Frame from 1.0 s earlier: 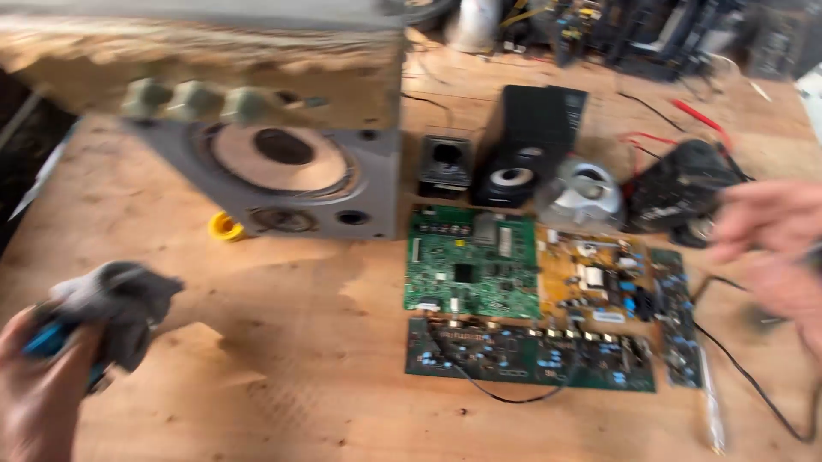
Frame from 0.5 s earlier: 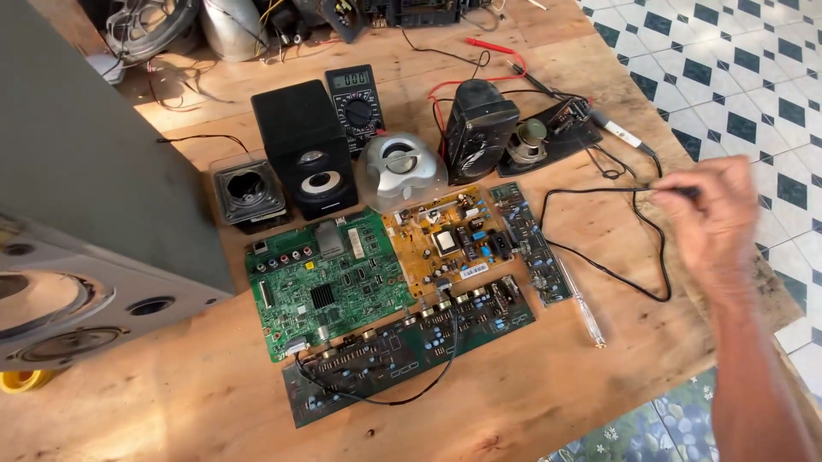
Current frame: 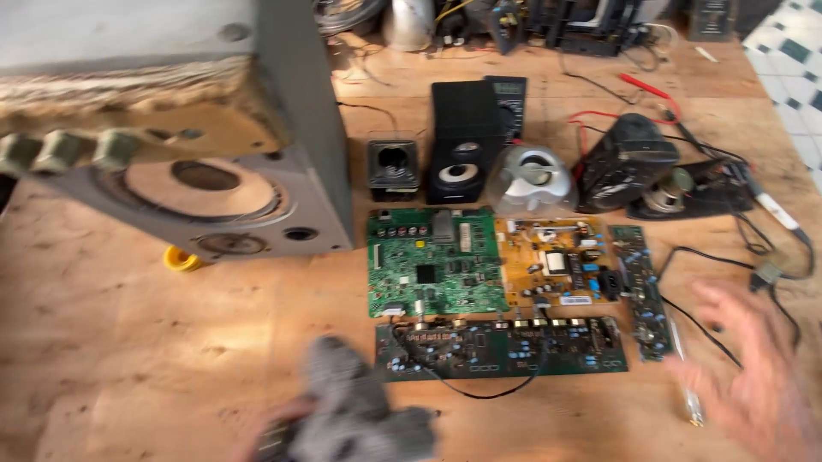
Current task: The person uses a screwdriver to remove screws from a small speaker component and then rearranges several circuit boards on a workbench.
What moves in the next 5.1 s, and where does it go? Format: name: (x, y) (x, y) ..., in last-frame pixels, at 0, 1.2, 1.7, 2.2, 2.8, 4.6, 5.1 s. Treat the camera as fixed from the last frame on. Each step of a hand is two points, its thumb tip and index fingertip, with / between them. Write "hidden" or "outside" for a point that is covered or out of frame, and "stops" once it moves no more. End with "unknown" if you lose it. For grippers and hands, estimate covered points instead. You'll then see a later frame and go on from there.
grey cloth: (353, 408) (111, 402) (217, 421) (309, 438) (300, 386) hidden (415, 446)
blue lighter: hidden hidden hidden hidden hidden (189, 345) (248, 353)
clear purple lighter: (274, 440) outside outside outside outside (185, 323) (216, 330)
left hand: (355, 452)/(352, 400) outside outside outside outside (198, 344)/(197, 326) (241, 324)/(208, 323)
right hand: (673, 369)/(693, 292) (132, 428)/(77, 413) unknown

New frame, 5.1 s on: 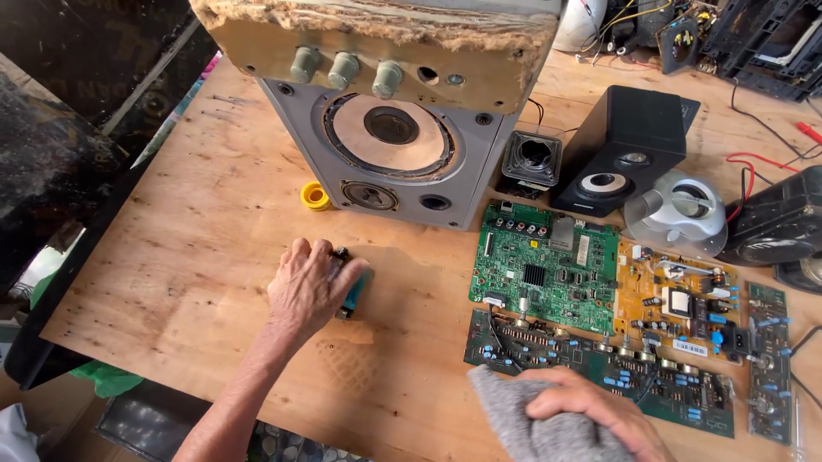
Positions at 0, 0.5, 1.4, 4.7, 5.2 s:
grey cloth: (539, 421) (536, 410) (571, 398) outside hidden
left hand: (361, 264)/(328, 255) (310, 256)/(308, 241) (329, 274)/(322, 267) unknown
right hand: outside/(525, 411) (564, 439)/(538, 388) (623, 437)/(593, 381) outside unknown

